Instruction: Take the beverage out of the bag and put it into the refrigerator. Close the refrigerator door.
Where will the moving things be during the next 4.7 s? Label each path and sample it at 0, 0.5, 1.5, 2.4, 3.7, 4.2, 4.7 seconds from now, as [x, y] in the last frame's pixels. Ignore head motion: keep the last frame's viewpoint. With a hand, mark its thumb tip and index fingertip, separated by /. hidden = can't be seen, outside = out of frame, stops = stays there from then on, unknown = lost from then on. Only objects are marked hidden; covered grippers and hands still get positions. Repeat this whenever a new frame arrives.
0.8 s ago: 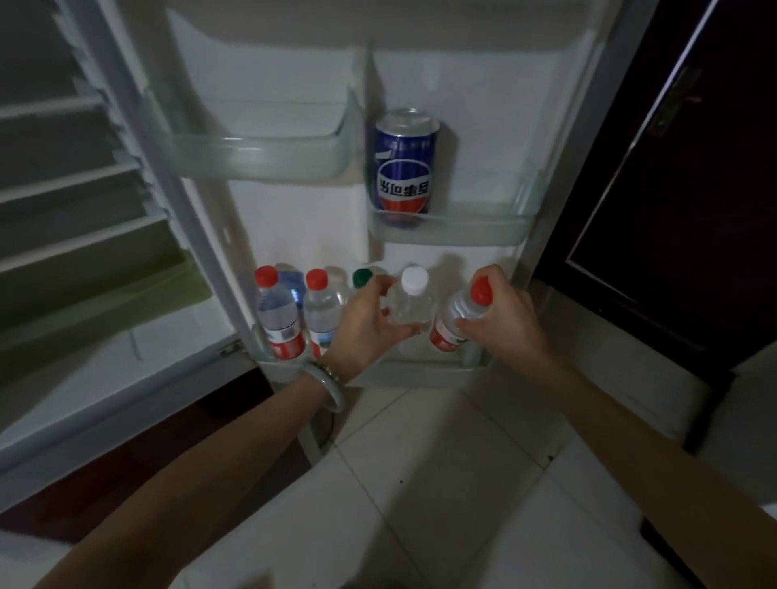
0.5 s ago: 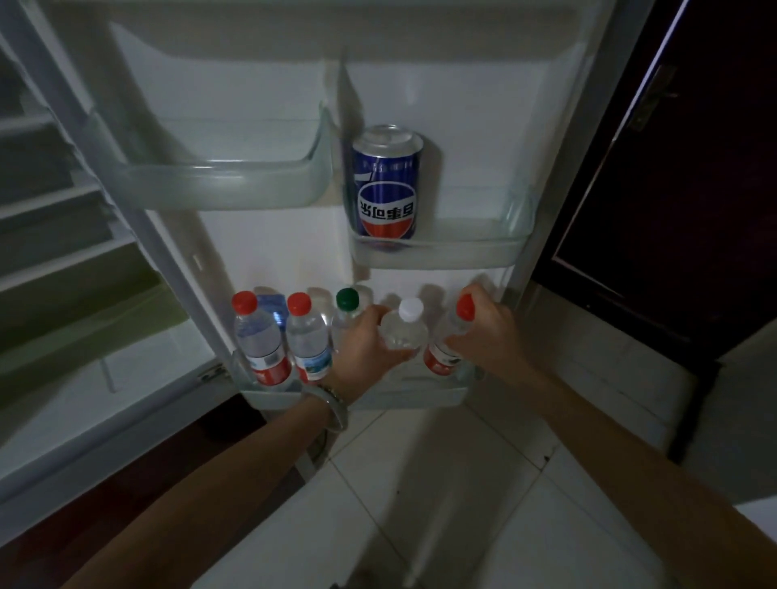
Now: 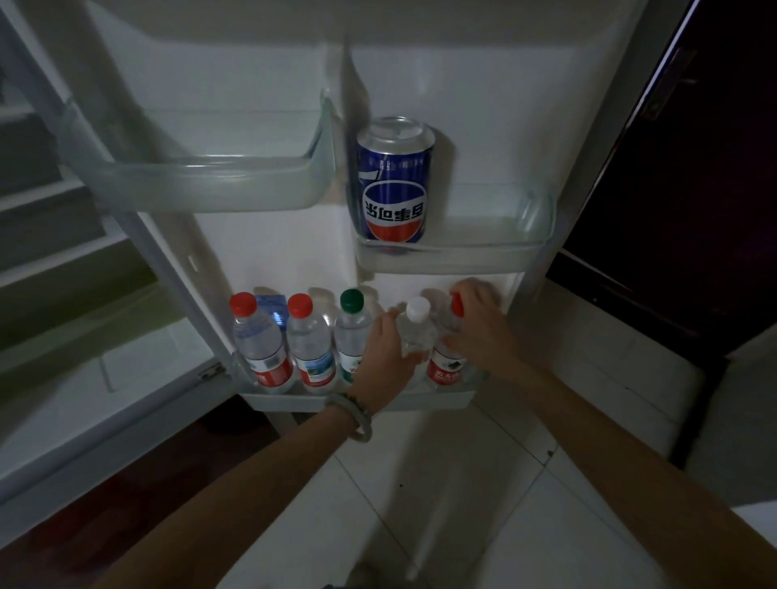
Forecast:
refrigerator door: [346, 204] [346, 204] [358, 248] [311, 584] outside outside outside
left hand: [429, 348]/[406, 310] [425, 387]/[417, 338] [446, 484]/[434, 424] outside outside outside outside
right hand: [440, 338]/[452, 303] [506, 335]/[502, 315] [562, 414]/[572, 354] outside outside outside outside

